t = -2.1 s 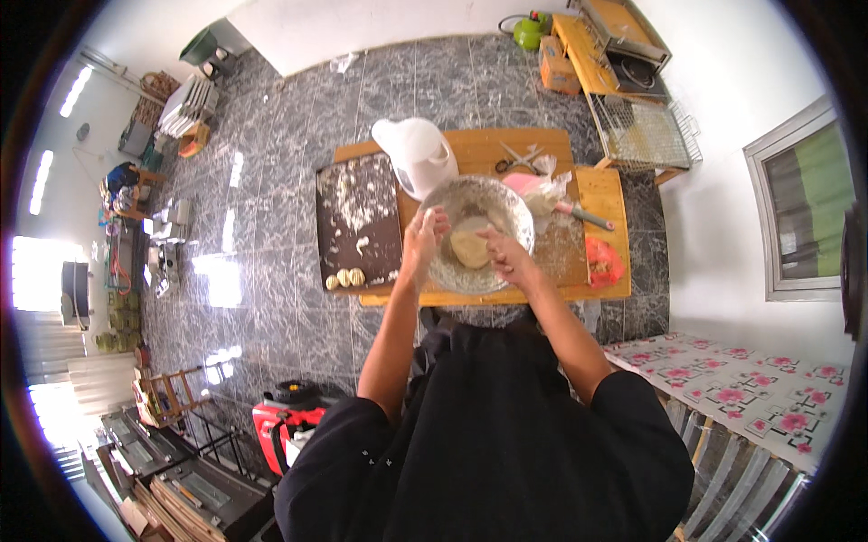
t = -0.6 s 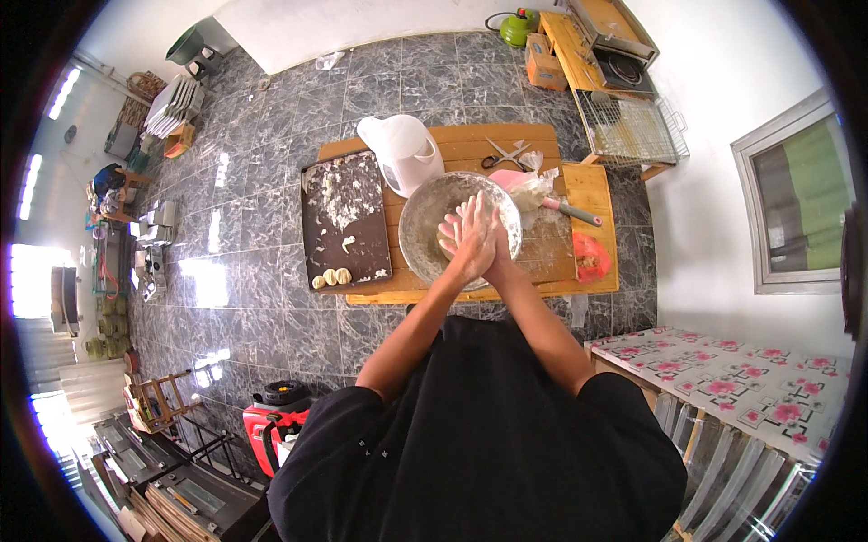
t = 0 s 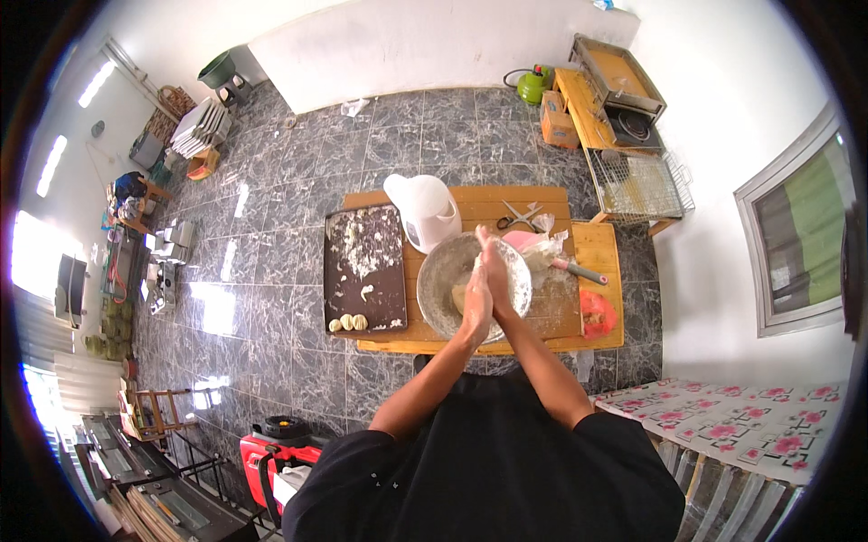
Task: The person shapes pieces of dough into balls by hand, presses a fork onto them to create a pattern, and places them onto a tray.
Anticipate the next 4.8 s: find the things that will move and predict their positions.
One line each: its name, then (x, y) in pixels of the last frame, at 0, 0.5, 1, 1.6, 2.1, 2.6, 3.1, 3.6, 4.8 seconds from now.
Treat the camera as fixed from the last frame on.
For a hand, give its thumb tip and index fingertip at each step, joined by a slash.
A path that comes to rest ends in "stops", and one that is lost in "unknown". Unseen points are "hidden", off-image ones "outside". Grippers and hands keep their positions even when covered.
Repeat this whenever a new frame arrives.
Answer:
left hand: (471, 261)/(477, 251) (469, 262)/(479, 257) (428, 252)/(446, 259) (487, 259)/(490, 250) (454, 262)/(482, 261) (452, 260)/(460, 276) (471, 252)/(486, 268) (453, 265)/(473, 269) (456, 262)/(469, 263)
right hand: (484, 249)/(476, 232) (476, 254)/(478, 236) (462, 280)/(463, 254) (494, 253)/(471, 256) (469, 263)/(462, 272) (486, 265)/(474, 247) (492, 259)/(470, 260) (485, 262)/(474, 282) (497, 262)/(483, 279)

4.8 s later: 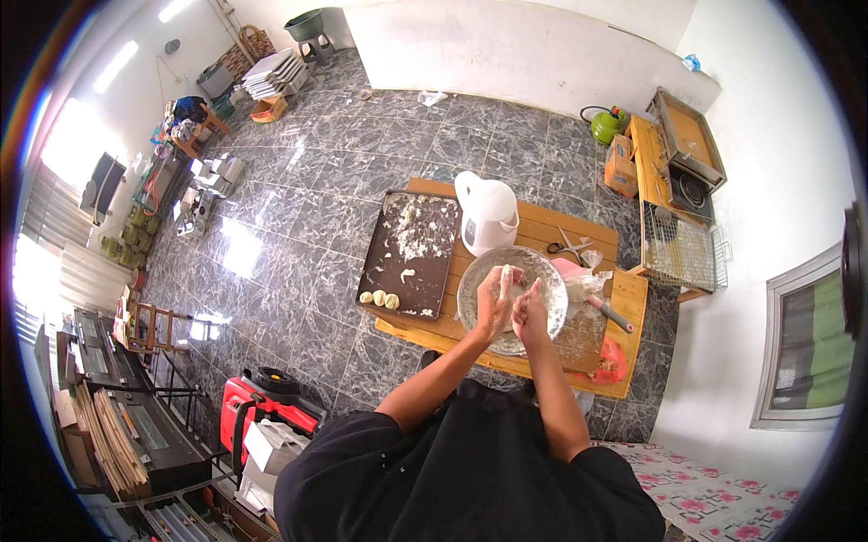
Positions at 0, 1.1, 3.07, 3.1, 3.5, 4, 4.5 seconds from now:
left hand: (510, 270)/(520, 275) (526, 285)/(520, 258) (511, 294)/(517, 301) (510, 292)/(516, 301) (505, 282)/(508, 306) (529, 295)/(534, 292) (519, 295)/(525, 285)
right hand: (543, 283)/(525, 295) (542, 283)/(504, 274) (554, 311)/(537, 304) (552, 310)/(534, 304) (545, 303)/(519, 302) (527, 285)/(501, 273) (521, 290)/(500, 280)

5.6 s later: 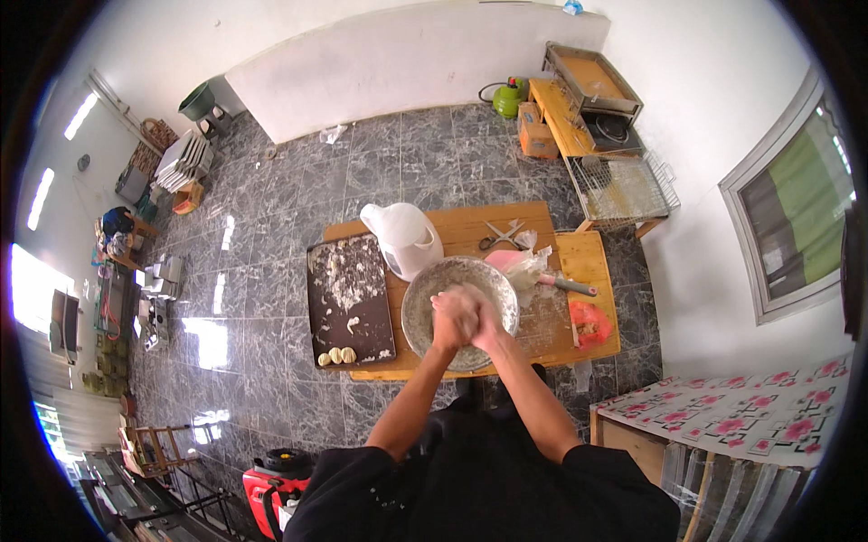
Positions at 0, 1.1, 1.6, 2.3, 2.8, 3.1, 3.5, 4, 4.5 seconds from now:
small dough ball: hidden hidden hidden (459, 293) (468, 302) (467, 305) (467, 309) (471, 313) (475, 318)
left hand: (473, 313)/(471, 293) (452, 302)/(452, 294) (464, 286)/(477, 285) (432, 268)/(452, 287) (422, 269)/(461, 281) (412, 275)/(450, 280) (418, 282)/(442, 280) (471, 305)/(474, 290) (388, 300)/(392, 297)
right hand: (468, 301)/(442, 296) (453, 295)/(431, 290) (478, 279)/(447, 282) (494, 288)/(459, 288) (488, 285)/(460, 278) (477, 279)/(452, 277) (472, 284)/(454, 278) (470, 295)/(438, 295) (477, 298)/(459, 284)

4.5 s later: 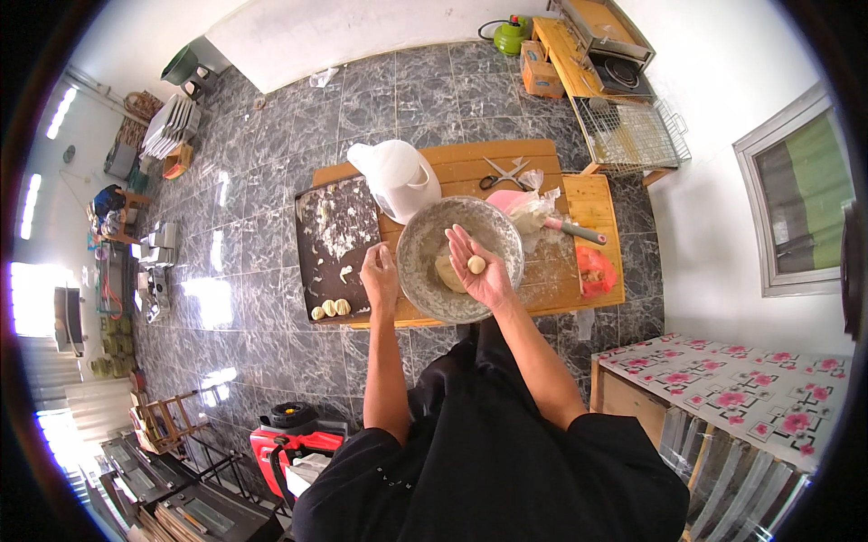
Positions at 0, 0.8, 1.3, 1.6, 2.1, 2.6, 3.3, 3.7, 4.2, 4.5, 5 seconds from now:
metal fork: hidden hidden hidden (392, 248) (427, 263) (462, 268) (463, 272) (462, 271) (460, 272) stops
left hand: (383, 247)/(387, 243) (407, 256)/(406, 253) (409, 260)/(407, 258) (394, 263)/(388, 263) (416, 275)/(415, 272) (452, 284)/(451, 278) (456, 287)/(457, 282) (456, 289)/(457, 284) (454, 293)/(454, 286) stops

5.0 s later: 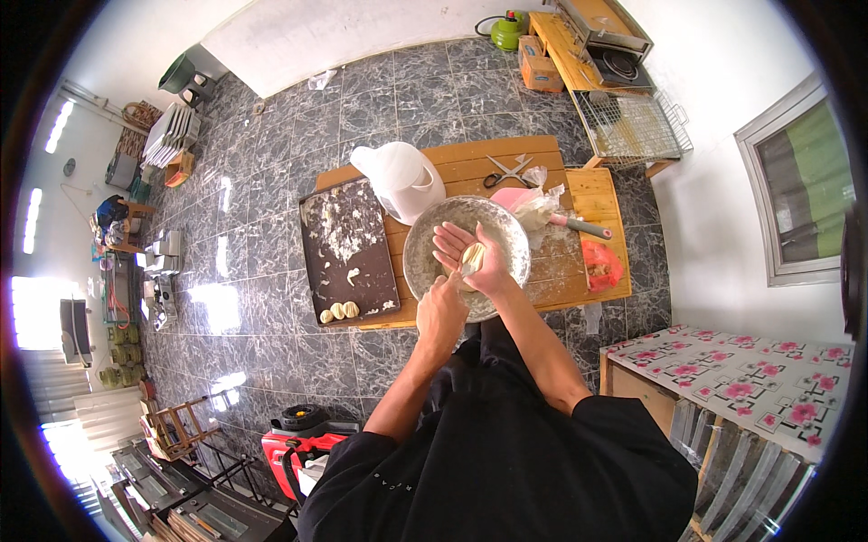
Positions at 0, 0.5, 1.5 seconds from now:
right hand: (480, 224)/(445, 225) (484, 216)/(455, 215) (487, 222)/(489, 222)

